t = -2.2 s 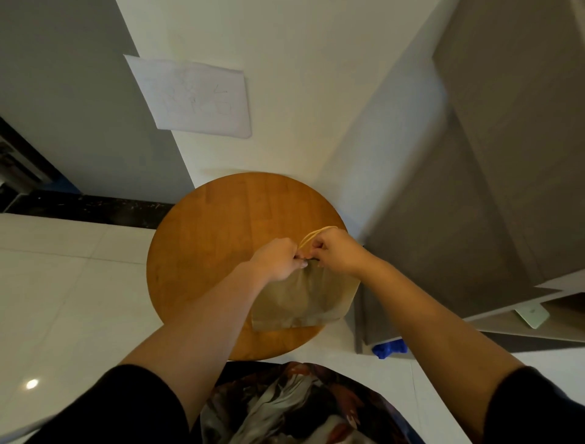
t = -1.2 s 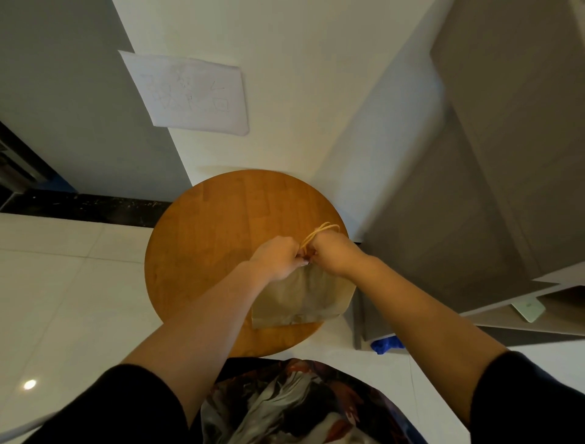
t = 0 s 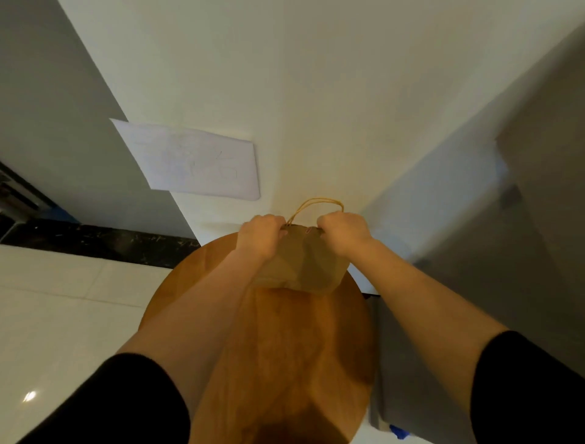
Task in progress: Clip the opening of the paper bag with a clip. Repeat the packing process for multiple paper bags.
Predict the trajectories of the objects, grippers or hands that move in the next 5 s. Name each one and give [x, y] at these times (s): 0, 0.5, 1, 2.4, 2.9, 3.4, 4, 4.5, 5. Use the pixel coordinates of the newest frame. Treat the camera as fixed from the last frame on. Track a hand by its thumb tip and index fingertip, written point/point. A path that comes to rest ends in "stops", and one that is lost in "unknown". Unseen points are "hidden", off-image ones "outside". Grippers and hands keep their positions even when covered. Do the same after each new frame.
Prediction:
brown paper bag: [303, 258] [299, 233] [300, 232] [298, 244] stops
left hand: [282, 224]/[279, 228] [281, 195]/[279, 197] [283, 225]/[283, 215] unknown
right hand: [332, 227]/[331, 234] [322, 201]/[315, 198] [317, 235]/[309, 220] unknown

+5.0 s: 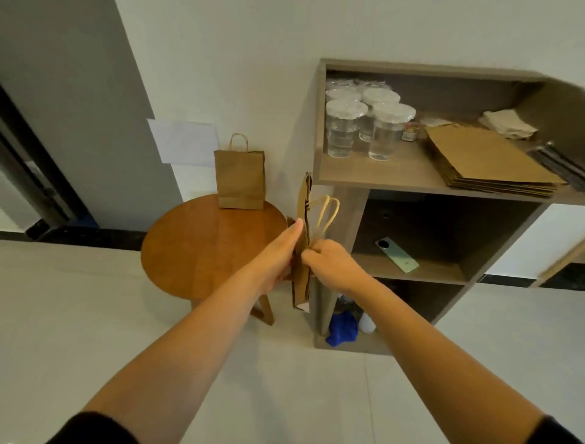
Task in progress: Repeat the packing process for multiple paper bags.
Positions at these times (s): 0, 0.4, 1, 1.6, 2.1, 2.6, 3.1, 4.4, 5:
brown paper bag: [303, 243] [294, 237] [305, 238] [308, 269] [298, 260] [286, 273] [257, 276] [238, 224] [234, 219]
left hand: [309, 218]/[313, 233] [303, 215]/[315, 221] [322, 232]/[321, 216] [290, 261]/[289, 271] [244, 262]/[245, 269] [250, 266]/[243, 272] [254, 248]/[242, 233] [217, 207]/[213, 209] [229, 173]/[225, 179]
right hand: [300, 256]/[301, 271] [292, 217]/[287, 231] [306, 218]/[297, 231] [312, 257]/[310, 265] [343, 259]/[342, 262] [321, 259]/[317, 256] [284, 255]/[280, 251] [245, 202]/[246, 203] [246, 179]/[249, 181]

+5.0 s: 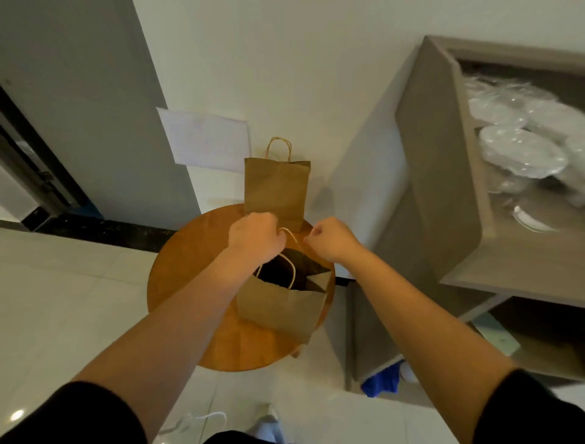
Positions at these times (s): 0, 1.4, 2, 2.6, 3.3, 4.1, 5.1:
brown paper bag: [285, 295] [285, 295] [285, 295] [285, 295] [281, 289] [280, 276] [288, 272]
clear lidded plastic cup: hidden outside outside [411, 335] [307, 243] [296, 278] [286, 274]
left hand: [281, 225]/[273, 235] outside/[561, 175] outside [401, 357]/[393, 308] [286, 266]/[284, 261] [272, 299]/[269, 243] [258, 292]/[256, 291]
right hand: [308, 238]/[315, 247] [577, 166]/outside outside [387, 347]/[404, 254] [292, 261]/[318, 211] [285, 302]/[299, 259] [278, 290]/[293, 258]

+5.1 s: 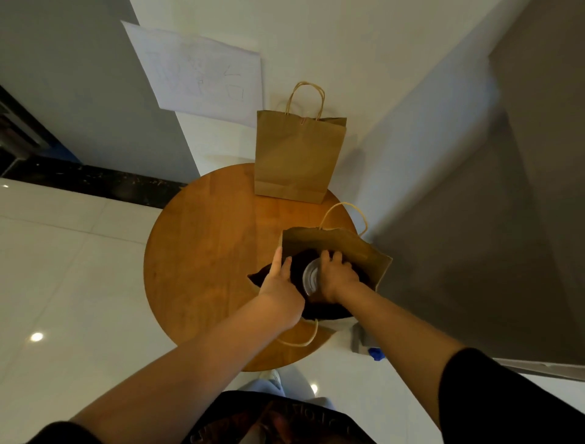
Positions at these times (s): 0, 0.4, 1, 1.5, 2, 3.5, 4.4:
brown paper bag: [320, 279] [322, 282] [324, 299] stops
clear lidded plastic cup: [315, 277] [320, 294] [333, 298] stops
left hand: [285, 311]/[281, 304] [286, 309]/[279, 299] [346, 291]/[345, 297] outside outside outside outside
right hand: [305, 297]/[321, 253] [321, 305]/[324, 266] [351, 294]/[352, 281] outside outside outside outside

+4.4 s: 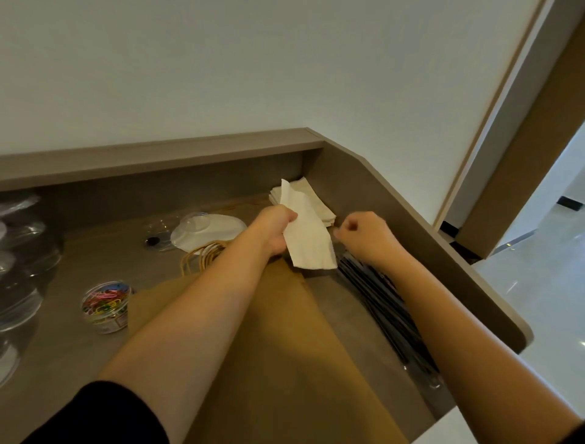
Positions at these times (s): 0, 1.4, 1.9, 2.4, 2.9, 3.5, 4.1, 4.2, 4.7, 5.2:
white paper napkin: [306, 229] [210, 235] outside hidden outside outside outside outside outside outside
wrapped black straw: hidden [206, 242] outside hidden hidden hidden hidden hidden hidden hidden
left hand: [298, 219]/[293, 212] [203, 209]/[209, 195] unknown
right hand: [332, 228]/[337, 239] [183, 183]/[201, 153] unknown

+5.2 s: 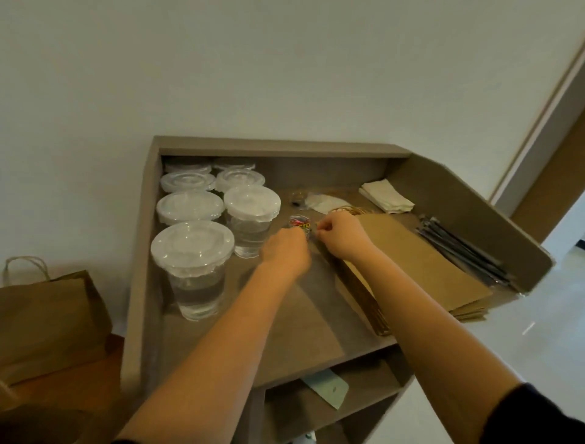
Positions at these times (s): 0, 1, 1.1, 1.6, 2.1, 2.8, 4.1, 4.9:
brown paper bag: [46, 426] [46, 426] [46, 426] [46, 426] [46, 426] outside outside outside
small paper clip: hidden hidden [306, 224] [298, 342] outside hidden hidden hidden
left hand: [296, 247]/[295, 243] [303, 232]/[295, 233] [307, 232]/[304, 235] [298, 340]/[309, 361] outside outside outside outside
right hand: [318, 230]/[314, 234] [306, 215]/[304, 217] [308, 221]/[304, 224] [294, 330]/[295, 342] outside outside outside outside/[61, 436]

